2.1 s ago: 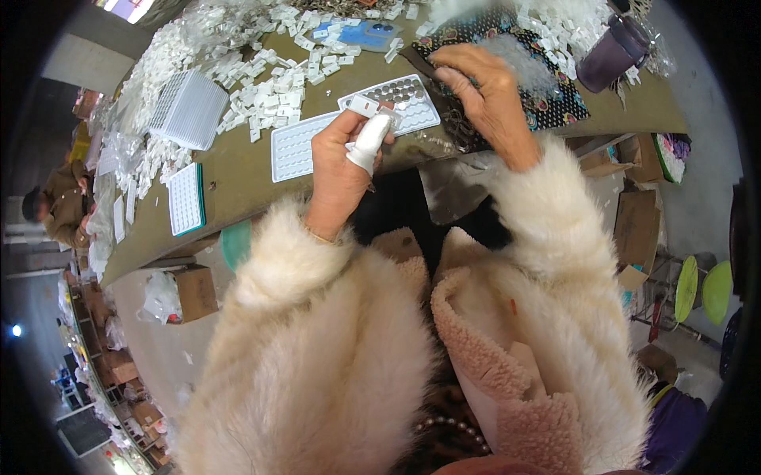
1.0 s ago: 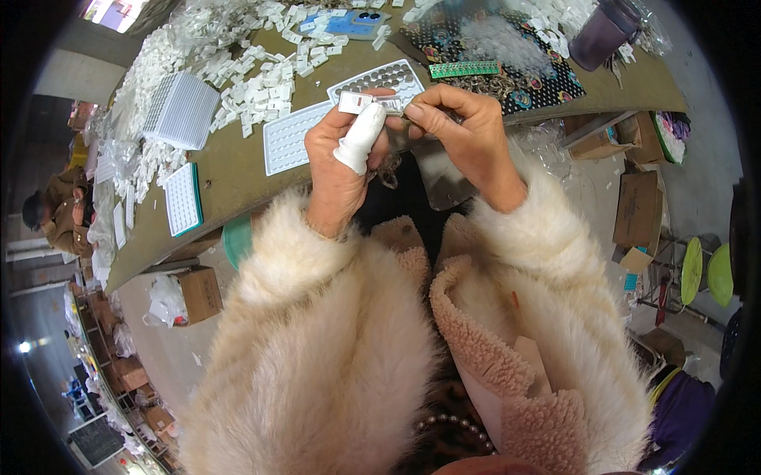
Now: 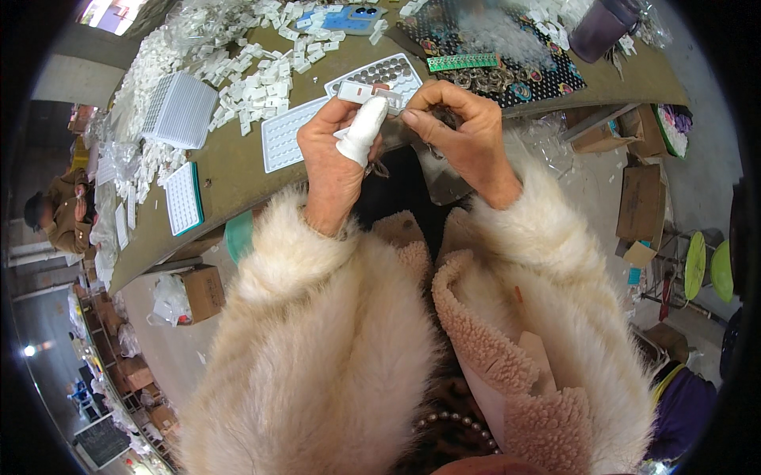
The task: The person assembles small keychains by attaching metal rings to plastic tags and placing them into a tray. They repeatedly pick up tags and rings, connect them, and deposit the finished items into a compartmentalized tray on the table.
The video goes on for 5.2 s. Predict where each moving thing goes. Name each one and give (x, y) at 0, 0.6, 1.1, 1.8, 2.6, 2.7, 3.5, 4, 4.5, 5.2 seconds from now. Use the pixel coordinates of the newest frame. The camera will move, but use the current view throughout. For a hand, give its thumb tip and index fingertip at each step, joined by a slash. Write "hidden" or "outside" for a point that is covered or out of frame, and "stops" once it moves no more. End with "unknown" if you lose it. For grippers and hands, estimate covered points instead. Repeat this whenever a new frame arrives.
white plastic battery case with wire light string: (370, 95) (371, 100) (385, 104) (347, 118) (347, 104) (349, 103) (361, 110) (349, 110) (338, 112) (334, 112)
left hand: (378, 103)/(383, 91) (378, 108)/(386, 95) (384, 115)/(395, 118) (356, 135)/(367, 120) (348, 125)/(363, 118) (349, 123)/(365, 117) (365, 133)/(374, 124) (350, 133)/(362, 126) (340, 130)/(346, 128) (337, 129)/(345, 120)
right hand: (406, 121)/(414, 117) (411, 111)/(416, 110) (404, 131)/(400, 116) (395, 87)/(392, 83) (399, 88)/(386, 84) (399, 88)/(390, 84) (373, 119)/(373, 109) (360, 119)/(361, 110) (358, 118)/(351, 110) (361, 110)/(357, 101)

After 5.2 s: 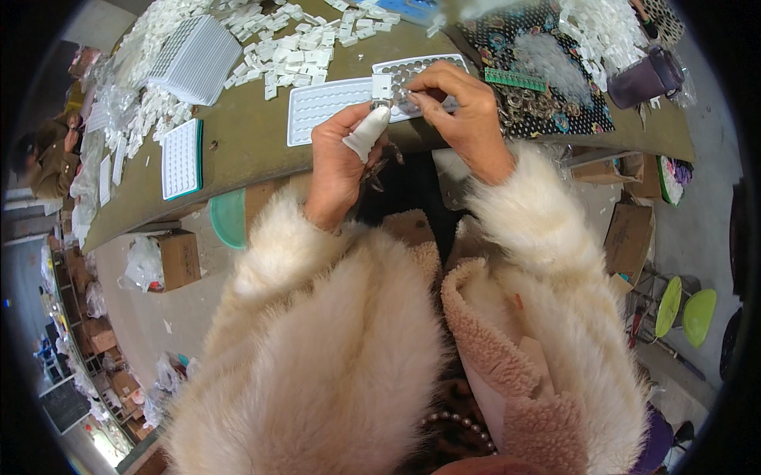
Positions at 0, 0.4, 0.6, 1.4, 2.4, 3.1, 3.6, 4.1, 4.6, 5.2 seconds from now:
white plastic battery case with wire light string: (382, 96) (403, 99) (408, 98) (462, 126) (451, 121) (462, 131) (459, 130) (483, 109) (473, 116) (472, 116)
left hand: (382, 115)/(391, 107) (407, 121)/(413, 113) (412, 123)/(418, 114) (453, 139)/(459, 142) (435, 116)/(447, 125) (449, 127)/(462, 133) (447, 128)/(459, 132) (471, 111)/(479, 114) (461, 109)/(471, 117) (458, 107)/(469, 119)
right hand: (413, 102)/(413, 92) (423, 109)/(426, 101) (425, 111)/(429, 106) (463, 108)/(456, 108) (458, 127)/(460, 110) (561, 99)/(565, 97) (564, 86)/(566, 85) (502, 102)/(495, 97) (496, 116)/(496, 115) (495, 111)/(491, 111)

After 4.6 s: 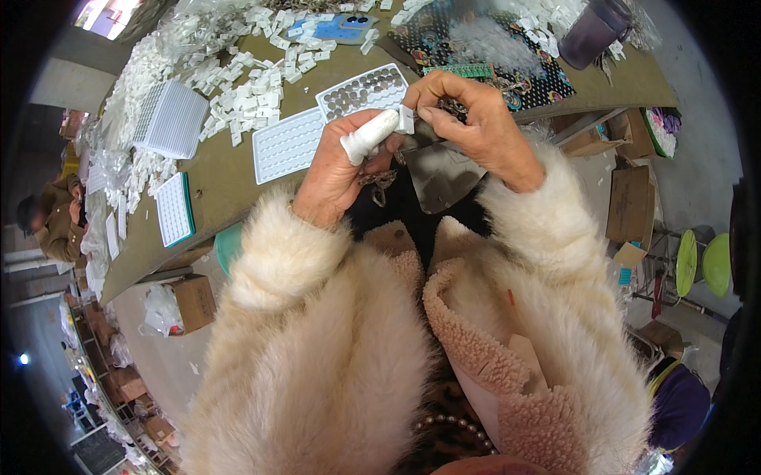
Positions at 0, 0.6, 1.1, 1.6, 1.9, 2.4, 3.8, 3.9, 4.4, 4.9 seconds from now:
left hand: (387, 117)/(403, 122) (385, 116)/(402, 124) (389, 115)/(407, 126) (388, 121)/(405, 126) (393, 126)/(405, 130) (400, 128)/(406, 133) (386, 111)/(403, 116) (384, 109)/(401, 115) (385, 114)/(404, 123) (381, 118)/(397, 122)
right hand: (425, 114)/(424, 113) (421, 109)/(418, 110) (423, 111)/(428, 109) (423, 120)/(431, 121) (423, 125)/(431, 125) (419, 133)/(431, 132) (411, 100)/(414, 102) (409, 100)/(418, 104) (404, 109)/(411, 114) (403, 115)/(408, 115)

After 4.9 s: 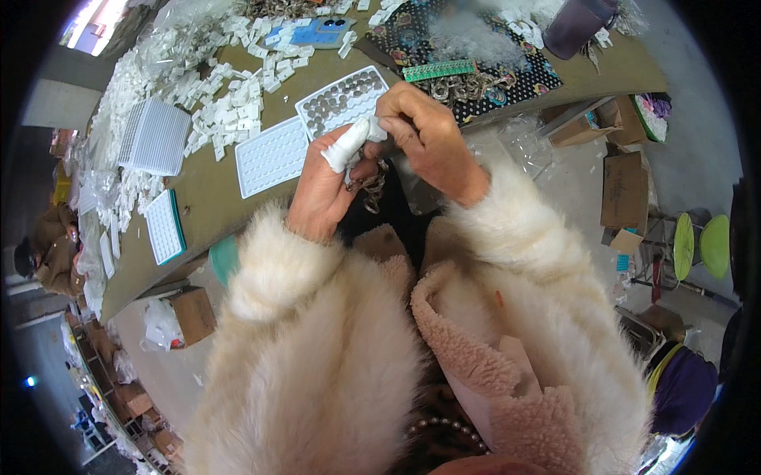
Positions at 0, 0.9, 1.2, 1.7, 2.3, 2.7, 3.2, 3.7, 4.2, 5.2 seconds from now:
white plastic battery case with wire light string: (375, 129) (279, 118) hidden hidden hidden hidden hidden hidden hidden hidden
green circuit board strip with wire bundles: (439, 70) (431, 77) (432, 83) (448, 66) (395, 122) (412, 126) (418, 125) (410, 139) (407, 147) (411, 125)
white plastic battery case: hidden hidden hidden hidden (362, 90) (392, 99) (369, 111) (390, 124) (385, 135) (354, 120)
left hand: (361, 125)/(378, 127) (268, 88)/(287, 86) (119, 27)/(124, 21) (238, 72)/(250, 61) (343, 94)/(358, 87) (363, 90)/(396, 88) (365, 115)/(383, 115) (386, 127)/(389, 129) (387, 152)/(384, 141) (357, 134)/(355, 126)
right hand: (383, 120)/(389, 120) (442, 83)/(436, 60) (445, 86)/(442, 69) (467, 65)/(471, 49) (407, 130)/(388, 88) (412, 145)/(406, 93) (423, 141)/(415, 115) (416, 148)/(410, 126) (409, 156)/(404, 138) (421, 120)/(427, 117)

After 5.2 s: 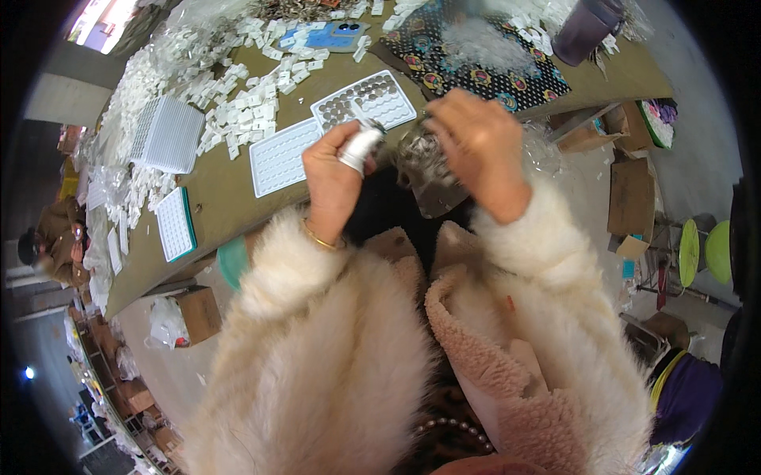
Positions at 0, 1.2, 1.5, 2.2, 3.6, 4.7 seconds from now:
green circuit board strip with wire bundles: (426, 128) (471, 70) stops
white plastic battery case: (369, 122) (374, 136) (373, 137) (304, 102) (381, 119) (381, 145)
left hand: (372, 136)/(370, 128) (383, 148)/(377, 131) (383, 147)/(377, 132) (318, 108)/(332, 91) (397, 128)/(396, 104) (383, 164)/(392, 155)
right hand: (435, 124)/(441, 121) (398, 147)/(393, 137) (397, 151)/(388, 136) (398, 135)/(401, 125) (424, 125)/(431, 129) (393, 166)/(388, 158)

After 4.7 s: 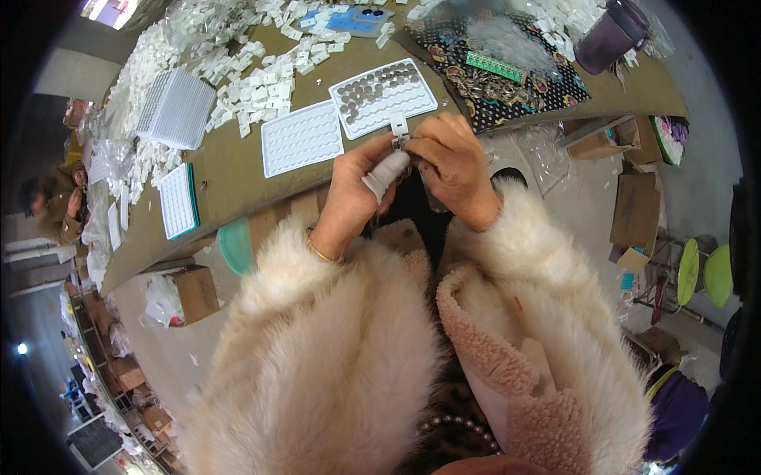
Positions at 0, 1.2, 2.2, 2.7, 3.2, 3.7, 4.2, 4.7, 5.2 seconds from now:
white plastic battery case: (401, 133) (342, 116) (356, 134) (337, 125) (363, 120) (410, 126) (405, 126) (410, 150) (394, 137)
left hand: (401, 152)/(410, 144) (348, 133)/(363, 124) (359, 147)/(371, 147) (340, 140)/(356, 135) (371, 143)/(378, 137) (404, 141)/(420, 145) (386, 129)/(403, 136) (386, 141)/(395, 157) (376, 137)/(402, 141)
right hand: (411, 155)/(407, 146) (387, 99)/(378, 95) (371, 137)/(365, 134) (364, 116)/(363, 112) (375, 131)/(376, 127) (408, 119)/(399, 114) (403, 144)/(403, 115) (410, 162)/(412, 134) (453, 50)/(453, 46)

